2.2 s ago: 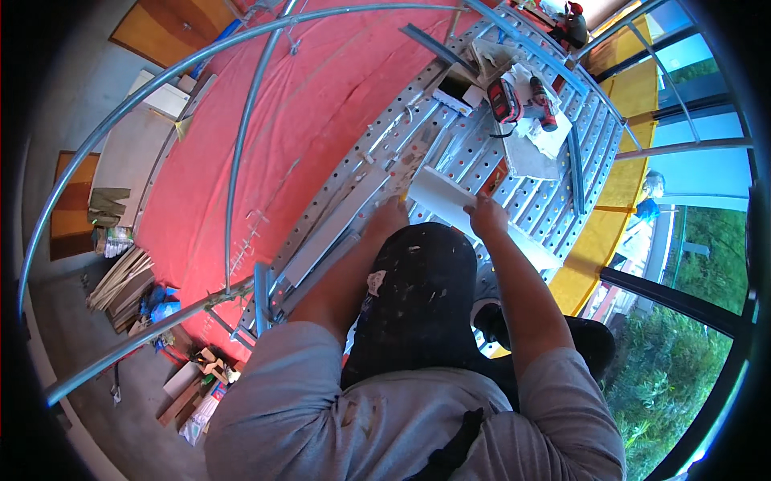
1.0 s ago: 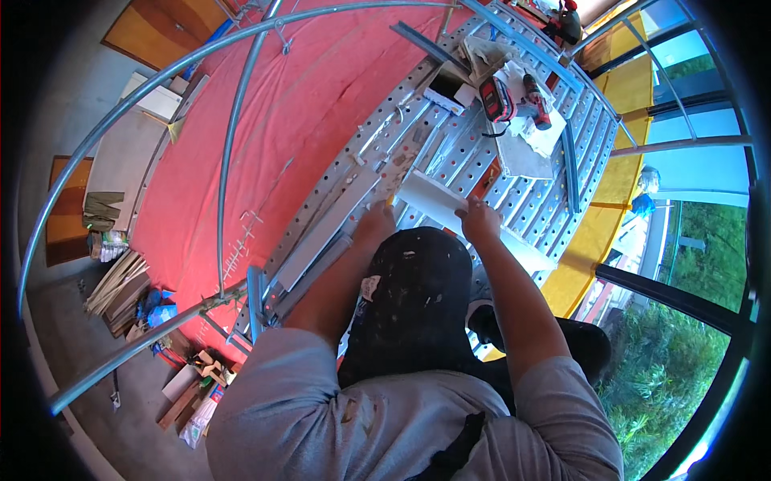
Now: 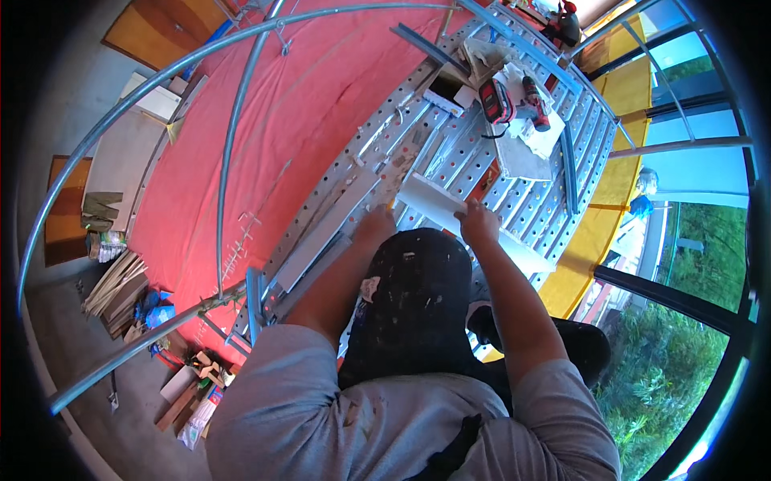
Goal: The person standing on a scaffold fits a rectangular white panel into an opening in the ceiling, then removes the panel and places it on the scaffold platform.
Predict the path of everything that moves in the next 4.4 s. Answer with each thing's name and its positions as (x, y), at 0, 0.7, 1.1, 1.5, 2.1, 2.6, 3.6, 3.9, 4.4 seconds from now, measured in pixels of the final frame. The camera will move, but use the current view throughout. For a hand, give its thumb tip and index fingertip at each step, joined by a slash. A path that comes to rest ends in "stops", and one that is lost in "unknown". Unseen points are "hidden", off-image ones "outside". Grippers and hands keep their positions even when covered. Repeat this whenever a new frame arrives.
rectangular white panel: (454, 218) (463, 219) (468, 222) (464, 223) (458, 221) (464, 219) (523, 169) (561, 130) hidden
yellow utility knife: (390, 204) (402, 207) (404, 203) (400, 201) (395, 206) (369, 223) hidden hidden hidden
left hand: (396, 208)/(391, 207) (404, 208)/(397, 203) (400, 209)/(394, 208) (403, 207)/(395, 201) (397, 210)/(391, 207) (373, 231)/(364, 216) (497, 158)/(486, 139) (511, 102)/(497, 75) unknown
right hand: (463, 212)/(474, 205) (467, 213)/(478, 208) (467, 215)/(477, 210) (467, 216)/(478, 210) (462, 216)/(473, 209) (466, 214)/(475, 208) (543, 183)/(544, 171) (628, 294)/(622, 306) (741, 294)/(735, 296)

